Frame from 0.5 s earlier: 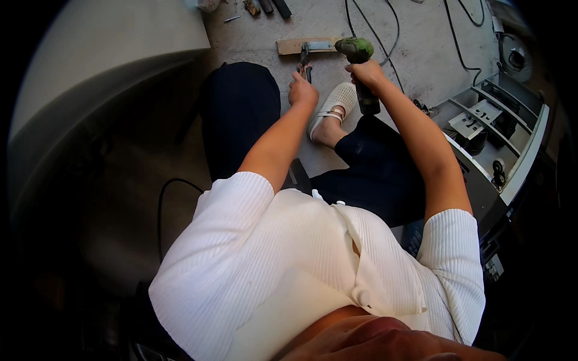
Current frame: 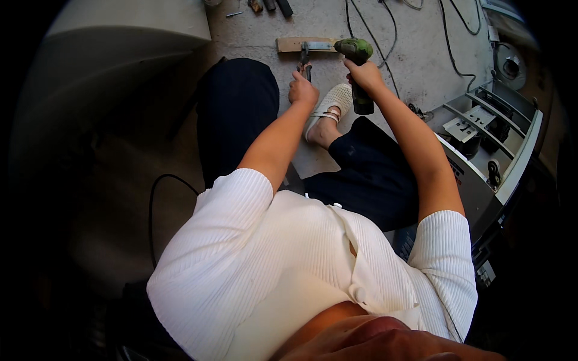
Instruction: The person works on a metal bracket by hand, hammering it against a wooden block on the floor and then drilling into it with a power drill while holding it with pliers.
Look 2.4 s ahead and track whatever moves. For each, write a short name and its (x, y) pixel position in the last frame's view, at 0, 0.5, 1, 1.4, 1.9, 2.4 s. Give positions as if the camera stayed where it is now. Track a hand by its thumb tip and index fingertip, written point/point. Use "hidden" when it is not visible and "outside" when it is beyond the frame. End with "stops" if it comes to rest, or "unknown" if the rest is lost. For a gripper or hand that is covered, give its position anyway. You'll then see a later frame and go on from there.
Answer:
green and black cordless drill: (359, 65) (358, 64) (357, 63) (358, 62) (377, 68) (369, 83)
flat silver metal bracket: (319, 45) (319, 46) (317, 45) (316, 45) (315, 46) (320, 28)
left hand: (309, 86)/(295, 77) (309, 86)/(296, 77) (309, 87)/(294, 75) (308, 86)/(294, 76) (308, 85)/(294, 76) (313, 71)/(306, 69)
right hand: (345, 63)/(349, 71) (344, 65)/(347, 69) (344, 65)/(346, 70) (344, 65)/(347, 71) (364, 67)/(366, 72) (358, 79)/(356, 79)

